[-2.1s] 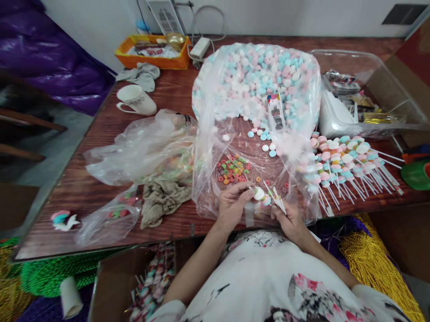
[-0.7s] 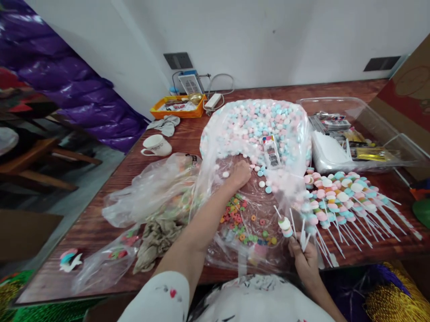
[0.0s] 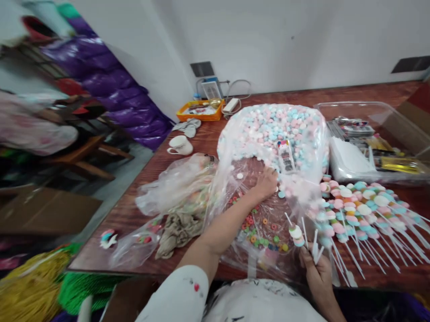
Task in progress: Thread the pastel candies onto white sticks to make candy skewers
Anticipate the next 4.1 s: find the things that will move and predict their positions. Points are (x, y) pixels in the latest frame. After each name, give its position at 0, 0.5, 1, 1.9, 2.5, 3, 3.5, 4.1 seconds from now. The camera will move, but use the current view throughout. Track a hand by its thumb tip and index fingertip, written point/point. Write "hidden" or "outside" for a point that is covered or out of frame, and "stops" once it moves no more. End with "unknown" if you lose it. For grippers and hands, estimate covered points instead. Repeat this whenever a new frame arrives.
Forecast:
bunch of white sticks: (316, 250) (301, 258) (284, 268) (275, 271) (281, 254) (279, 253) (281, 251) (285, 253)
candy skewer with white candies: (296, 234) (283, 241) (269, 249) (260, 254) (265, 244) (264, 248) (263, 241) (264, 239)
blue pastel candy: hidden (258, 216) (245, 229) (248, 229) (248, 228) (259, 229) (254, 226) (257, 223)
left hand: (274, 183)/(277, 181) (259, 223)/(258, 213) (247, 236)/(243, 225) (244, 240)/(253, 239) (249, 235)/(251, 224) (258, 244)/(262, 234) (250, 230)/(250, 212) (274, 250)/(278, 250)

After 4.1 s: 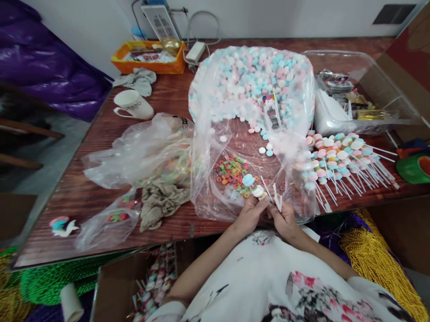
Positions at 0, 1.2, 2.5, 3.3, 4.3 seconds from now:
bunch of white sticks: (277, 200) (275, 203) (358, 155) (287, 187) (294, 193)
candy skewer with white candies: (258, 191) (253, 194) (353, 141) (361, 144) (361, 144)
blue pastel candy: (249, 180) (242, 186) hidden hidden hidden
left hand: (269, 198)/(272, 199) (248, 185)/(248, 183) (245, 193)/(246, 191) (260, 149)/(258, 153) (270, 159)/(273, 154)
right hand: (269, 205)/(270, 215) (268, 209)/(269, 219) (356, 159)/(351, 154) (277, 194)/(275, 205) (282, 198)/(276, 202)

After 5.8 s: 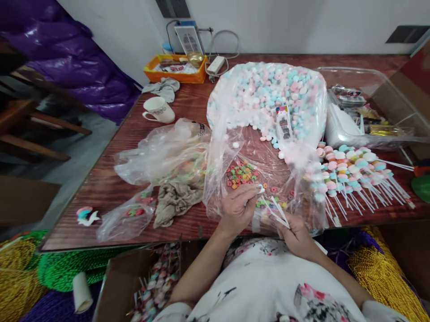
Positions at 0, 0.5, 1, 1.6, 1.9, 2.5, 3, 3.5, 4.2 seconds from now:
bunch of white sticks: (279, 214) (287, 200) (283, 204) (309, 196) (306, 199) (297, 204) (291, 217) (286, 222) (281, 226)
candy skewer with blue candy and rings: (270, 207) (274, 200) (277, 205) (294, 192) (292, 197) (286, 200) (281, 205) (278, 207) (275, 211)
blue pastel candy: (261, 189) (260, 188) (265, 191) (295, 195) (293, 200) (288, 202) (283, 207) (280, 208) (277, 212)
left hand: (258, 198)/(262, 192) (256, 200)/(266, 194) (261, 206)/(273, 201) (258, 198)/(263, 196) (260, 202)/(263, 195) (256, 203)/(259, 204) (258, 205)/(263, 203) (257, 208)/(260, 205) (260, 204)/(257, 197)
right hand: (278, 222)/(272, 228) (281, 210)/(280, 219) (282, 215)/(282, 224) (296, 201)/(297, 214) (294, 207)/(295, 219) (291, 212)/(288, 218) (290, 218)/(282, 217) (291, 221)/(281, 217) (288, 223)/(279, 220)

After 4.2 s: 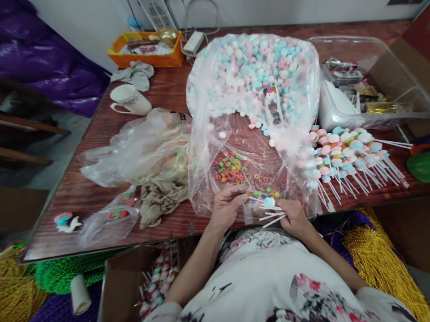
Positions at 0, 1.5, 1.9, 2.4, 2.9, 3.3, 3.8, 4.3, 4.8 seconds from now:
bunch of white sticks: (273, 216) (281, 217) (291, 202) (288, 207) (288, 210) (288, 209) (286, 207) stops
candy skewer with blue candy and rings: (267, 202) (271, 200) (278, 195) stops
blue pastel candy: (269, 203) (273, 202) (280, 196) stops
left hand: (248, 197)/(245, 190) (259, 194)/(258, 178) (269, 164)/(268, 160) (260, 136)/(257, 132) (290, 147)/(288, 145) (291, 144)/(290, 146) (265, 154)/(267, 150) (229, 122)/(233, 119) (265, 138)/(266, 135)
right hand: (281, 213)/(271, 210) (280, 210)/(273, 212) (283, 204)/(280, 212) (282, 206)/(276, 208) (283, 206)/(279, 210) (282, 205)/(280, 211) (282, 205)/(277, 209) (282, 206)/(278, 211) (283, 205)/(281, 212)

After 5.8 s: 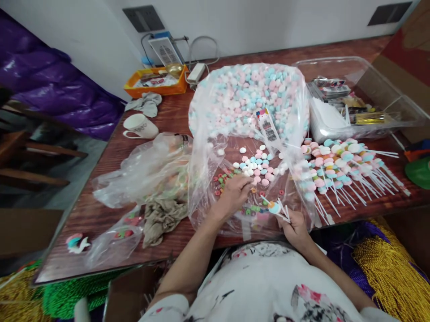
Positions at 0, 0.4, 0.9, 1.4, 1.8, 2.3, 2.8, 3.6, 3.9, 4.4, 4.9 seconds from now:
bunch of white sticks: (284, 215) (279, 221) (280, 219) (280, 218) (279, 219) (276, 222) (289, 204) (297, 201) (313, 205) (306, 205) (292, 209)
candy skewer with blue candy and rings: (273, 207) (269, 211) (270, 209) (270, 208) (270, 209) (269, 211) (276, 202) (280, 200) (296, 196) (289, 199) (277, 205)
blue pastel candy: (275, 208) (272, 212) (272, 211) (272, 210) (271, 210) (270, 213) (277, 204) (282, 202) (296, 198) (289, 202) (279, 208)
left hand: (253, 185)/(255, 185) (242, 200)/(242, 193) (249, 199)/(245, 189) (259, 203)/(259, 196) (253, 199)/(251, 195) (252, 200)/(251, 196) (256, 204)/(256, 199) (253, 205)/(253, 204) (245, 195)/(246, 200) (266, 194)/(267, 195) (258, 196)/(258, 195)
right hand: (280, 218)/(278, 225) (279, 221)/(273, 224) (279, 220)/(273, 225) (280, 220)/(275, 225) (280, 221)/(276, 227) (279, 221)/(275, 227) (280, 211)/(283, 224) (282, 209)/(284, 220) (292, 206)/(290, 211) (288, 209)/(287, 219) (280, 215)/(283, 226)

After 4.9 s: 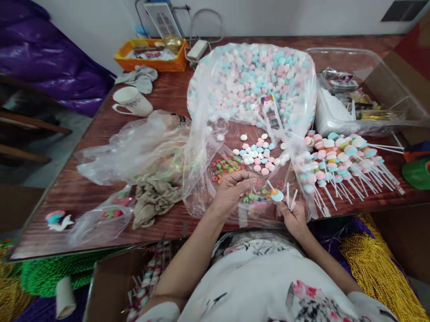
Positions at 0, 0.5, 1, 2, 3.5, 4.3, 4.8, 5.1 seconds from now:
bunch of white sticks: (291, 199) (283, 207) (278, 211) (287, 202) (275, 211) (277, 207) (276, 209) (274, 210)
candy skewer with blue candy and rings: (276, 194) (272, 198) (270, 199) (275, 198) (267, 200) stops
blue pastel candy: (277, 197) (274, 200) (272, 200) (276, 200) (270, 202) stops
left hand: (259, 182)/(258, 181) (262, 187)/(259, 188) (260, 190)/(262, 191) (272, 196)/(272, 193) (252, 194)/(250, 183) (252, 193)/(247, 183) (252, 195)/(248, 188) (251, 196)/(250, 191)
right hand: (279, 203)/(281, 215) (276, 207)/(275, 217) (276, 208)/(272, 217) (277, 206)/(280, 216) (276, 210)/(269, 214) stops

